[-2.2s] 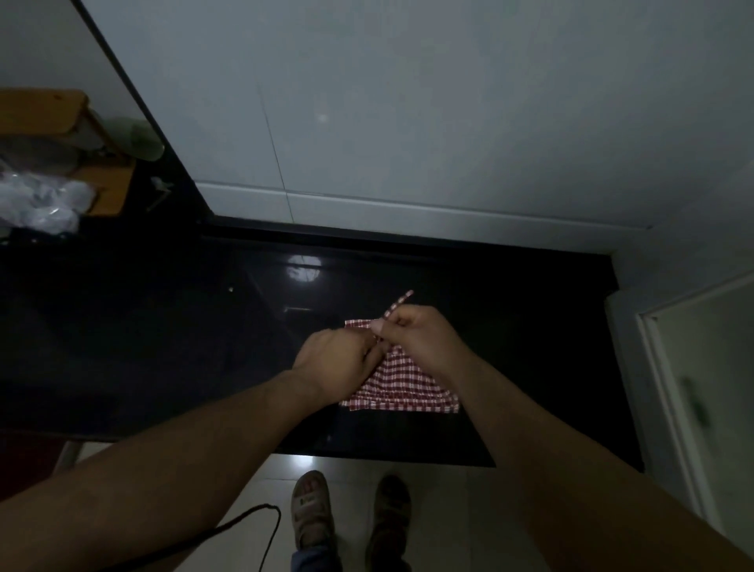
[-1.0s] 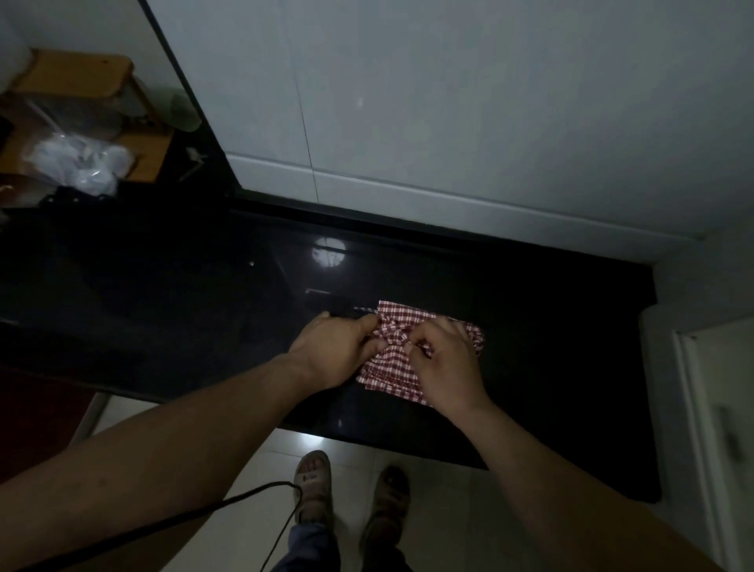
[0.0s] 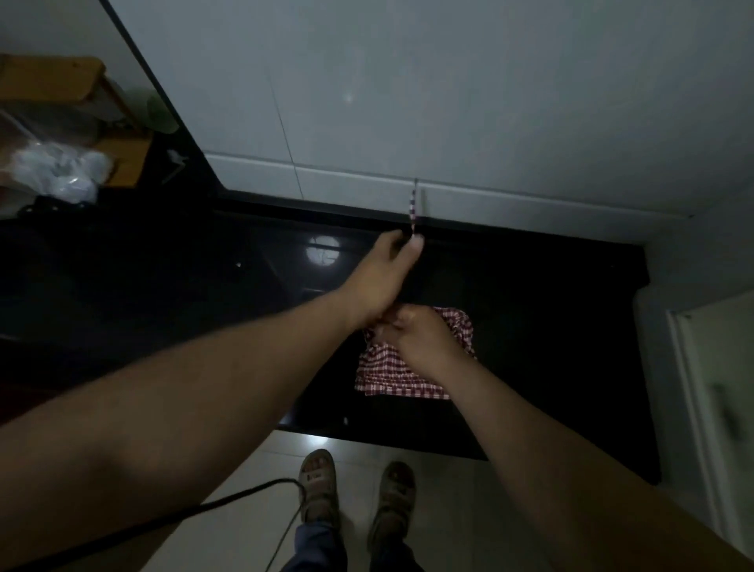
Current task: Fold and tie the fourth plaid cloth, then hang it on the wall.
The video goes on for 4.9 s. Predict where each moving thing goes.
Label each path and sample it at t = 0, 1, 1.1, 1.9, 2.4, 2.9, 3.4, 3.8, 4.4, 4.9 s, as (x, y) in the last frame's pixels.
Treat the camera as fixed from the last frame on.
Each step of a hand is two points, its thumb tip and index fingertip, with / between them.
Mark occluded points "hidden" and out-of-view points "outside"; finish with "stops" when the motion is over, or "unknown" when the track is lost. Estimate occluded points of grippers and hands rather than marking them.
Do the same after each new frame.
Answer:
dark red and white plaid cloth with straps: (415, 354) (413, 349) (414, 352) (415, 369) (426, 355) (427, 362) (430, 364) (434, 366) (440, 372) (437, 350)
left hand: (416, 241)/(412, 243) (374, 329)/(372, 340) (375, 332)/(373, 343) (377, 334)/(375, 341) (386, 336)/(379, 347) (381, 341)/(379, 356) (370, 359)/(379, 344) (420, 365)/(421, 317) (413, 350)/(401, 353) (390, 358)/(382, 367)
right hand: (376, 331)/(370, 329) (385, 329)/(376, 325) (388, 330)/(379, 328) (390, 337)/(390, 339) (412, 341)/(410, 348) (416, 343)/(408, 363) (441, 356)/(433, 364) (436, 346)/(427, 357) (438, 340)/(431, 356) (419, 354)/(419, 338)

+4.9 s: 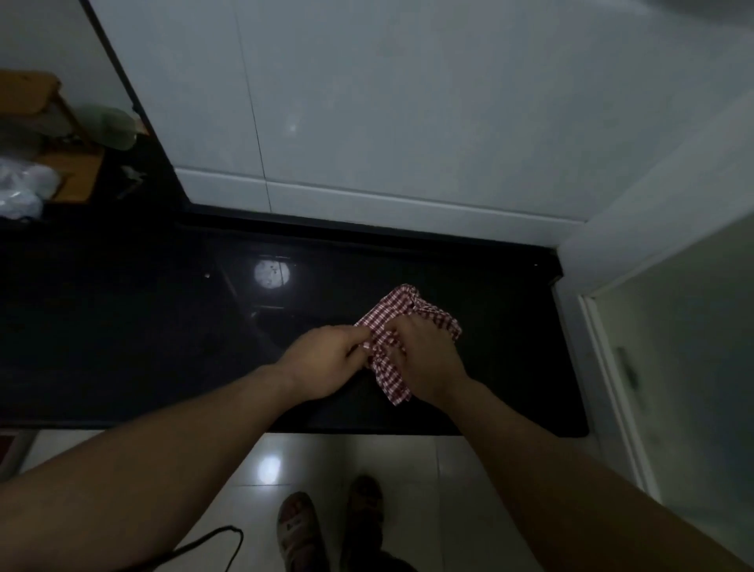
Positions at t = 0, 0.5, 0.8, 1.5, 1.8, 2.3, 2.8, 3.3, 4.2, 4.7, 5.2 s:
dark red and white plaid cloth with straps: (406, 340) (420, 353) (532, 310) (633, 232) outside outside outside outside outside outside outside
left hand: (367, 349)/(360, 359) (408, 311)/(396, 324) (508, 244)/(501, 258) (622, 55)/(605, 115) outside outside outside unknown
right hand: (390, 346)/(389, 333) (420, 326)/(412, 331) (527, 229)/(514, 241) (631, 151)/(624, 143) outside outside outside unknown

